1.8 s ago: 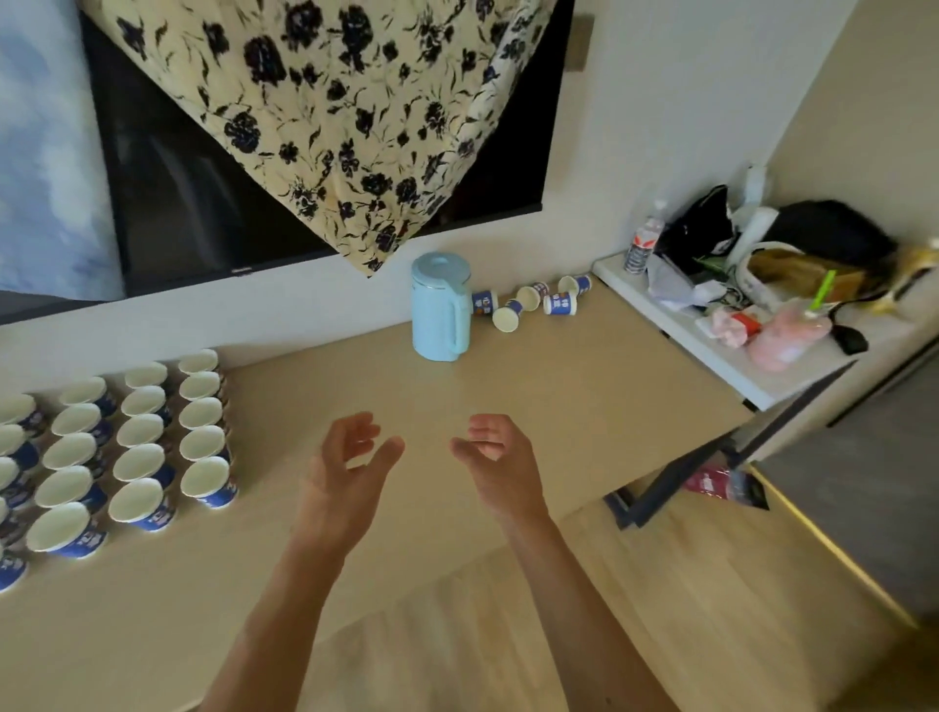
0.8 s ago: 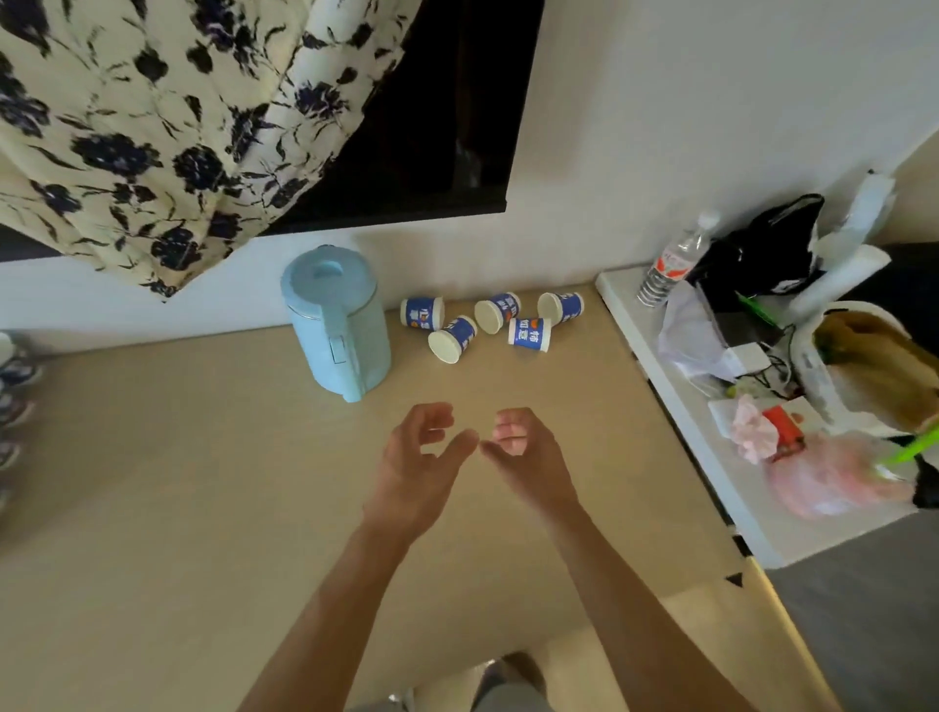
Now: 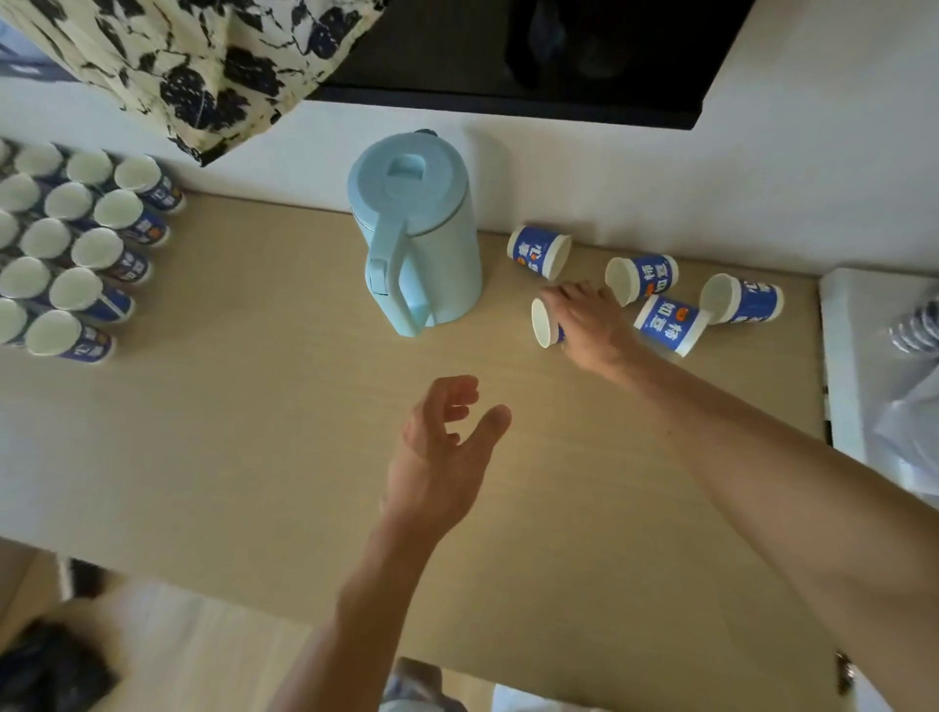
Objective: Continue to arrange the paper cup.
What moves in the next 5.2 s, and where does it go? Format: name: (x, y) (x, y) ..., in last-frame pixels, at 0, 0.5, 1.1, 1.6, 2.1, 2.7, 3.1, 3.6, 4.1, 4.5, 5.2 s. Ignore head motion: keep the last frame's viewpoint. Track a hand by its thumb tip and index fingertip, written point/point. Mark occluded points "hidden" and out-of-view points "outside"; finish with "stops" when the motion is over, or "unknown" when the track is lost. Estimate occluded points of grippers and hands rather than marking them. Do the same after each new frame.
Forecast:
blue and white paper cup: (552, 321) (528, 358) (484, 349) (432, 377) (268, 496) outside outside outside outside outside outside
blue and white paper cup: (538, 251) (538, 251) (537, 250) (530, 276) (435, 396) (4, 603) outside outside outside outside outside
left hand: (500, 405)/(480, 382) (570, 377)/(518, 349) (516, 361)/(475, 339) (465, 388)/(429, 361) (303, 509)/(278, 463) outside outside outside outside outside outside
right hand: (571, 334)/(550, 291) (523, 400)/(547, 314) (538, 282)/(564, 232) (524, 305)/(552, 267) (424, 415)/(444, 350) outside/(23, 547) outside outside outside outside outside

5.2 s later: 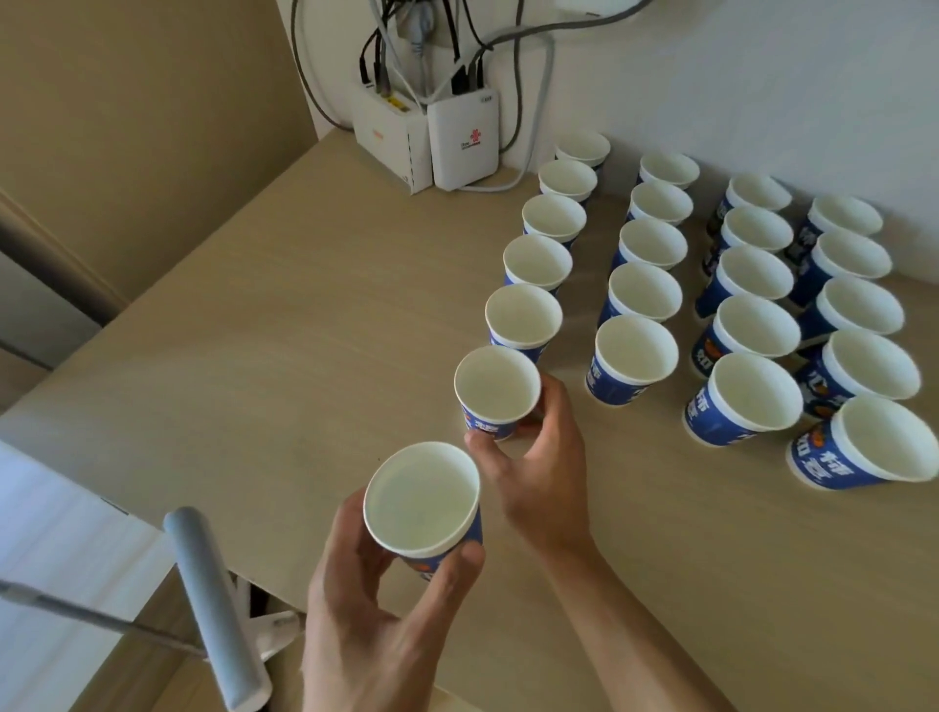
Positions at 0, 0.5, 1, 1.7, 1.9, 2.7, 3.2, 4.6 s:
blue and white paper cup: (425, 506) (448, 512) (608, 493) (620, 426) (620, 425) (627, 436) stops
left hand: (481, 576)/(429, 481) (504, 582)/(449, 483) (639, 557)/(594, 465) (634, 608)/(554, 480) (635, 608)/(555, 482) unknown
right hand: (473, 430)/(511, 379) (522, 486)/(557, 409) (576, 548)/(610, 458) (575, 460)/(628, 415) (575, 459)/(632, 411) outside unknown

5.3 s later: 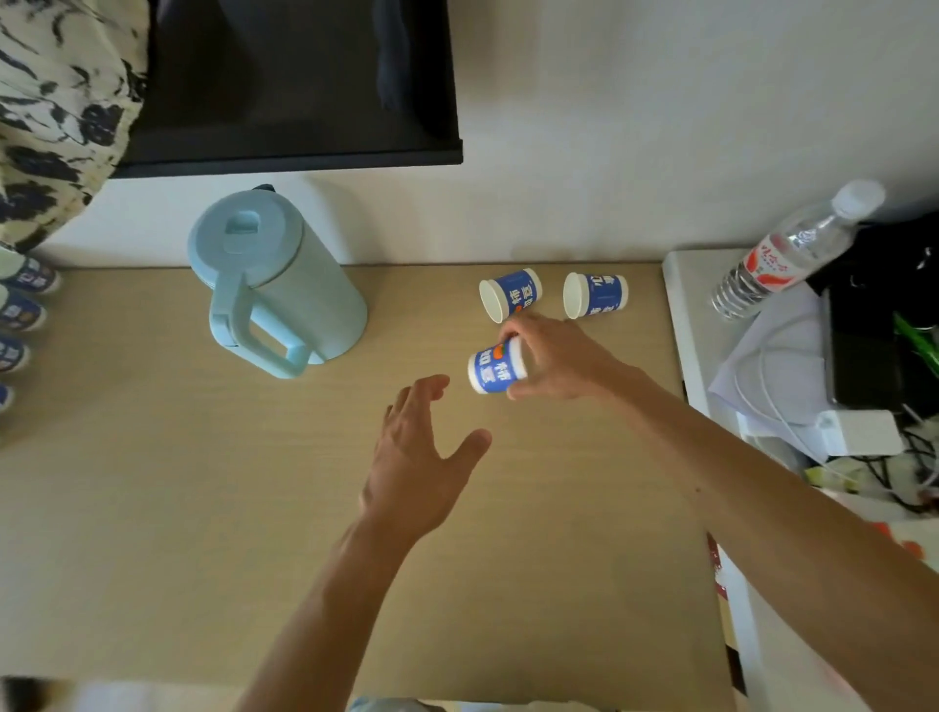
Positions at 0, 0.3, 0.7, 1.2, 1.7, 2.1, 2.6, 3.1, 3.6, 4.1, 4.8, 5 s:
blue and white paper cup: (497, 367) (487, 395) (457, 401) (440, 418) (264, 492) outside outside outside outside outside outside outside
blue and white paper cup: (511, 294) (511, 294) (517, 317) (511, 346) (398, 384) (144, 479) outside outside outside outside outside outside
left hand: (484, 434)/(449, 379) (513, 438)/(479, 363) (490, 420)/(451, 381) (473, 436)/(439, 403) (329, 492)/(257, 457) outside outside outside outside outside outside outside
right hand: (511, 393)/(507, 345) (480, 418)/(477, 345) (531, 322)/(511, 267) (518, 363)/(508, 318) (372, 426)/(392, 375) (35, 600)/(95, 482) outside outside outside outside outside outside

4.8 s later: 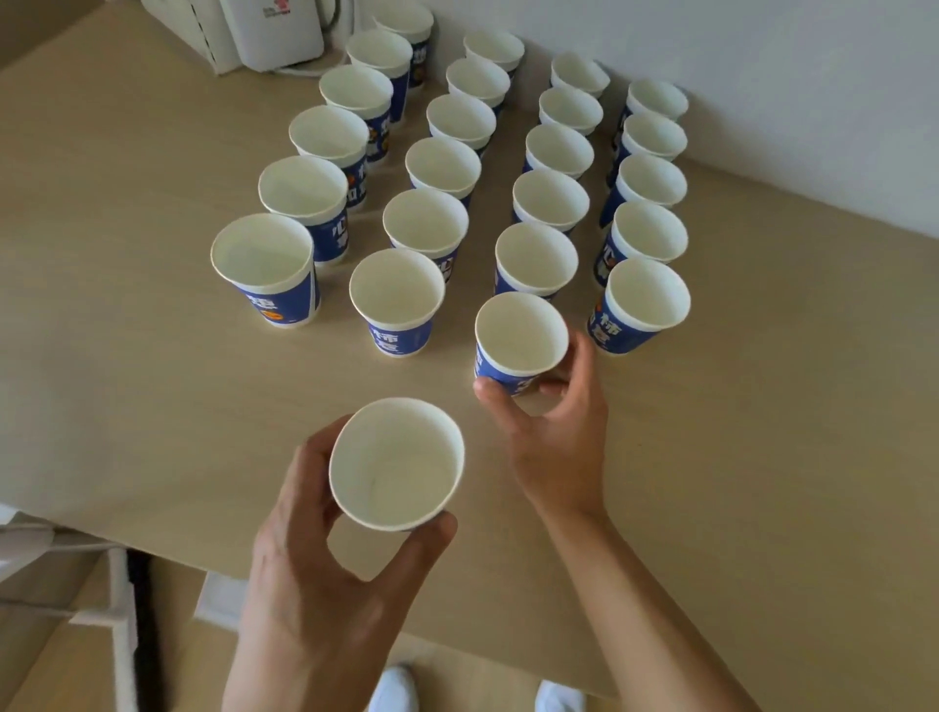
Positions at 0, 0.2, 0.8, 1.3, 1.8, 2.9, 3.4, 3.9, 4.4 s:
blue and white paper cup: (396, 464) (413, 459) (614, 451) (639, 393) (640, 377) stops
left hand: (451, 550)/(392, 431) (466, 537)/(411, 423) (629, 528)/(589, 423) (630, 510)/(573, 433) (601, 504)/(559, 441) unknown
right hand: (479, 377)/(536, 326) (480, 379)/(543, 317) (579, 527)/(616, 423) (590, 434)/(635, 370) (589, 416)/(635, 367) unknown

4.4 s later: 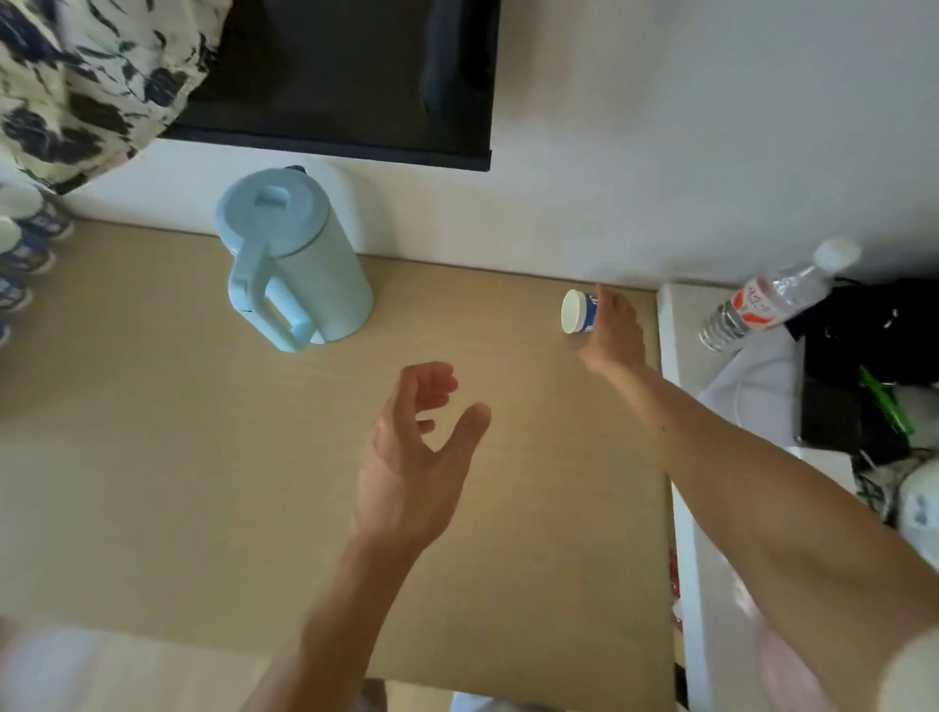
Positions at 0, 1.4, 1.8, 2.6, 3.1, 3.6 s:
blue and white paper cup: (581, 311) outside outside outside outside outside
left hand: (481, 404)/(458, 377) outside outside outside outside outside
right hand: (586, 347)/(601, 291) outside outside outside outside outside

